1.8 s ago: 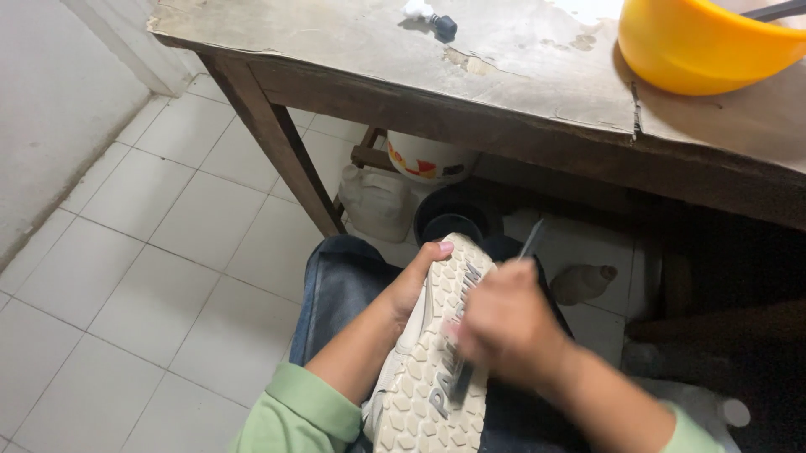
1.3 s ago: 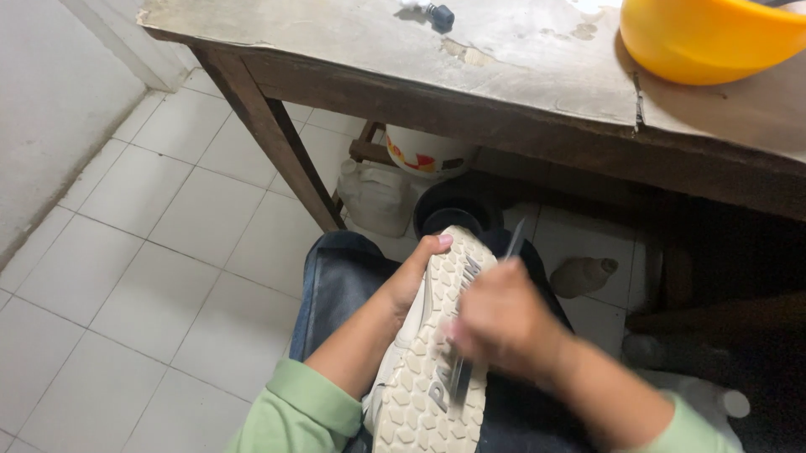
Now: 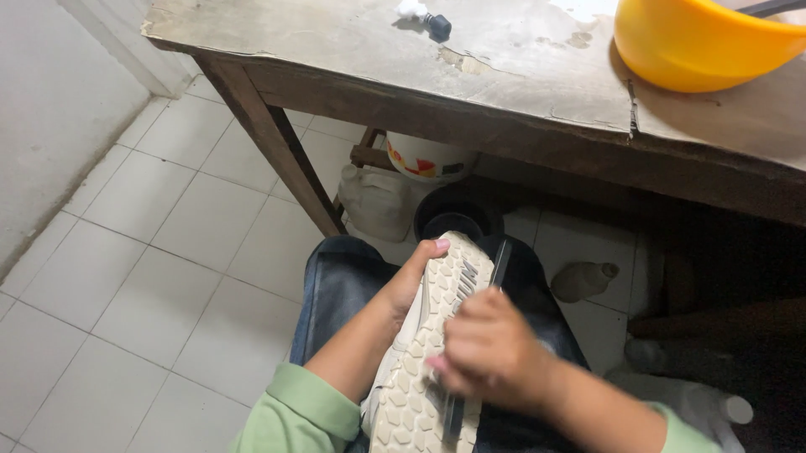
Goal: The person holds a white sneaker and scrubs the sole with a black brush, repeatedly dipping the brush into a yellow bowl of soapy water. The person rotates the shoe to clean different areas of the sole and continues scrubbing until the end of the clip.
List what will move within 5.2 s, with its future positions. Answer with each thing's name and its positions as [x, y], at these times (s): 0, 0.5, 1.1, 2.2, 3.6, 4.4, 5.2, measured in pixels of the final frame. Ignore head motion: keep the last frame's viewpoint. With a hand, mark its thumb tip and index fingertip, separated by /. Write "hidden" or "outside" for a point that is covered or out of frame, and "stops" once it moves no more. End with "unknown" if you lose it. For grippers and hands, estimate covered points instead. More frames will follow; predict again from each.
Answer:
white sneaker: [428, 350] [435, 350] [435, 354] [441, 353] [437, 349] [439, 364] [436, 354]
black scrubbing brush: [476, 340] [505, 281] [485, 298] [489, 348] [488, 368] [489, 304] [483, 317]
left hand: [447, 243]/[469, 273] [451, 245]/[464, 268] [453, 252]/[475, 272] [440, 249]/[456, 277] [444, 251]/[466, 277] [443, 251]/[453, 277] [443, 246]/[470, 271]
right hand: [429, 359]/[469, 364] [464, 275]/[497, 292] [448, 296]/[476, 310] [451, 365]/[475, 374] [414, 401]/[461, 414] [435, 315]/[466, 332] [434, 315]/[466, 336]

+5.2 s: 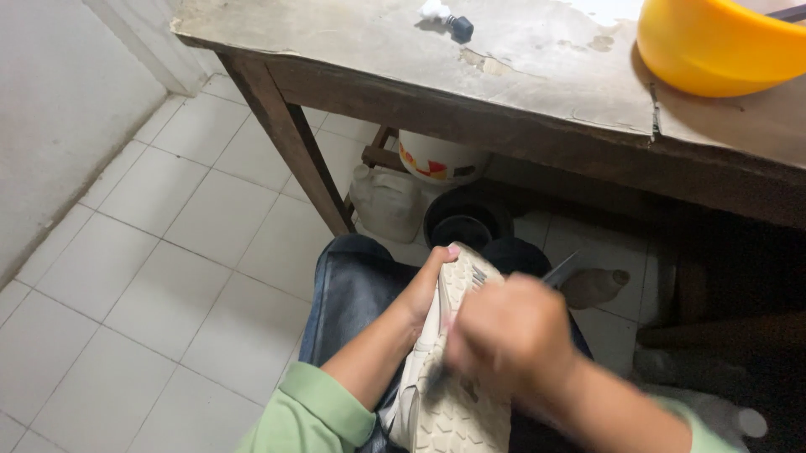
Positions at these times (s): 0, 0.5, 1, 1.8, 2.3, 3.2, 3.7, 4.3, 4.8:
white sneaker: [447, 359] [439, 359] [454, 351] [442, 341] [445, 344] [449, 355] [440, 347] [451, 343] [451, 341]
black scrubbing brush: [500, 321] [487, 339] [518, 299] [497, 349] [499, 329] [517, 314] [480, 357] [522, 297] [522, 312]
left hand: [457, 250]/[483, 277] [455, 252]/[486, 276] [453, 248]/[456, 253] [450, 243]/[456, 248] [447, 245]/[449, 252] [454, 251]/[477, 279] [450, 247]/[480, 271] [444, 239]/[457, 230] [444, 238]/[458, 228]
right hand: [450, 318]/[482, 339] [435, 341]/[466, 358] [468, 289]/[495, 314] [449, 356]/[470, 368] [457, 345]/[482, 353] [469, 312]/[498, 336] [434, 367]/[454, 374] [469, 285]/[506, 319] [464, 309]/[509, 319]

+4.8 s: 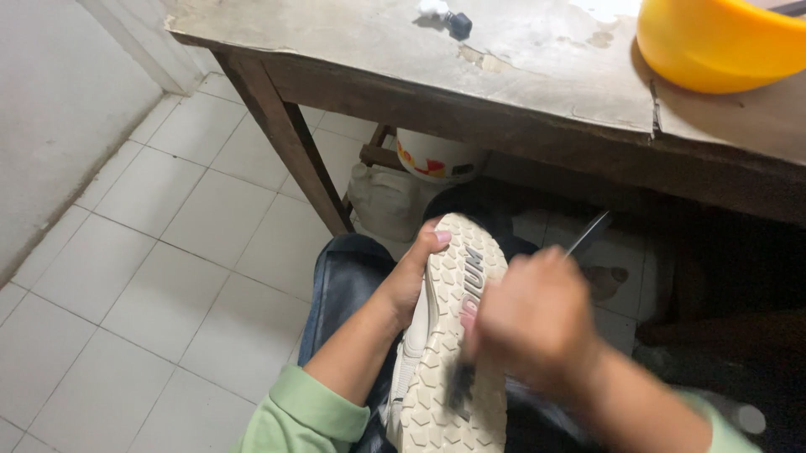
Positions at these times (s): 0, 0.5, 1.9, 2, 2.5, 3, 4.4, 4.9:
white sneaker: [451, 337] [448, 339] [450, 335] [455, 334] [450, 324] [462, 292] [498, 242] [435, 332]
black scrubbing brush: [523, 308] [500, 315] [509, 298] [541, 257] [489, 344] [530, 327] outside [553, 257]
left hand: [443, 235]/[457, 224] [447, 236]/[463, 233] [451, 237]/[464, 229] [452, 239]/[466, 232] [449, 235]/[462, 222] [433, 191]/[463, 152] [471, 71]/[540, 30] [461, 220]/[498, 211]
right hand: [464, 306]/[509, 316] [449, 339]/[475, 343] [467, 299]/[489, 322] [493, 240]/[524, 274] [430, 380]/[478, 400] [518, 352]/[517, 336] outside [494, 310]/[498, 278]

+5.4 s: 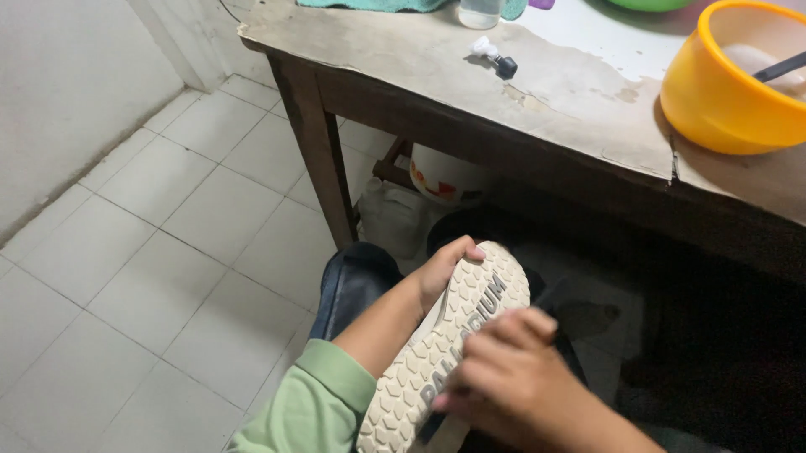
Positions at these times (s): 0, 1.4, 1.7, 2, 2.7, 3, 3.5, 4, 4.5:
white sneaker: [443, 350] [440, 364] stops
black scrubbing brush: [481, 371] [508, 326] [495, 347] [492, 358] [526, 312] [497, 338] [540, 304] [488, 348] [541, 290]
left hand: [481, 253]/[508, 274] [482, 266]/[503, 286] [484, 264]/[509, 283] [483, 266]/[508, 288] [478, 267]/[500, 287] [479, 265]/[501, 286] [485, 269]/[502, 288] [482, 266]/[501, 286] [490, 275]/[504, 287]
right hand: [430, 404]/[467, 388] [469, 353]/[492, 350] [449, 378]/[480, 373] [440, 398]/[469, 396] [481, 329]/[504, 334] [451, 368]/[482, 368] [485, 330]/[507, 331] [445, 374]/[472, 374] [485, 312]/[514, 314]

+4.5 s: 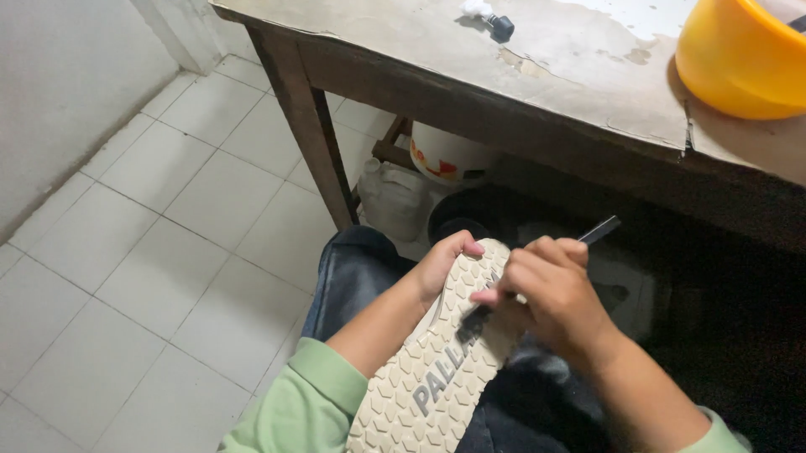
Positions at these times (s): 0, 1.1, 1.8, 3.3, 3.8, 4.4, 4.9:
black scrubbing brush: [539, 273] [522, 321] [487, 349] [487, 348] [528, 280] [523, 283] [516, 341]
left hand: [488, 257]/[502, 269] [485, 242]/[494, 258] [477, 240]/[500, 258] [465, 240]/[487, 255] [492, 244]/[499, 255] [485, 246]/[492, 261] [458, 238]/[482, 251]
right hand: [479, 298]/[510, 298] [491, 335]/[497, 354] [440, 367]/[467, 380] [433, 362]/[468, 377] [495, 266]/[523, 284] [489, 267]/[516, 287] [464, 364]/[484, 376]

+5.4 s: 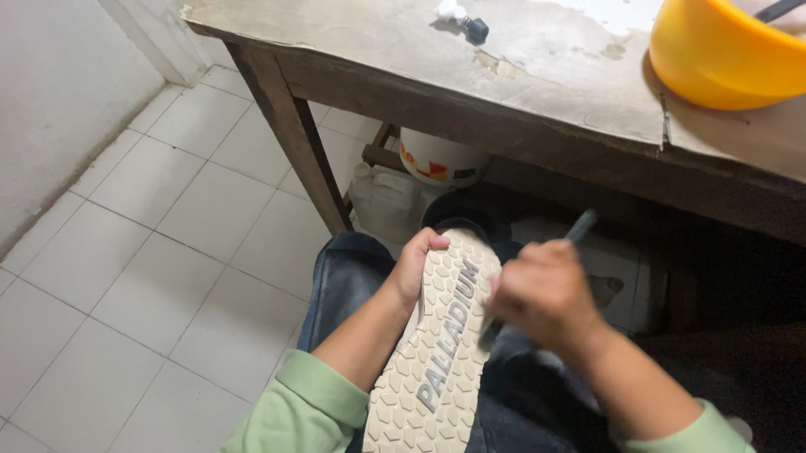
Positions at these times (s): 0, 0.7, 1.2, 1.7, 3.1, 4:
white sneaker: [441, 342] [439, 339] [435, 340] [512, 224] [444, 303] [452, 354]
black scrubbing brush: [538, 281] [498, 356] [506, 350] [724, 156] [587, 299] [518, 319]
left hand: [443, 241]/[456, 256] [442, 239]/[464, 252] [437, 242]/[461, 255] [464, 68]/[529, 13] [423, 174]/[475, 149] [472, 260]/[481, 274]
right hand: [490, 275]/[514, 301] [452, 384]/[491, 409] [454, 377]/[486, 392] [719, 194]/[714, 158] [507, 342]/[524, 330] [489, 331]/[506, 336]

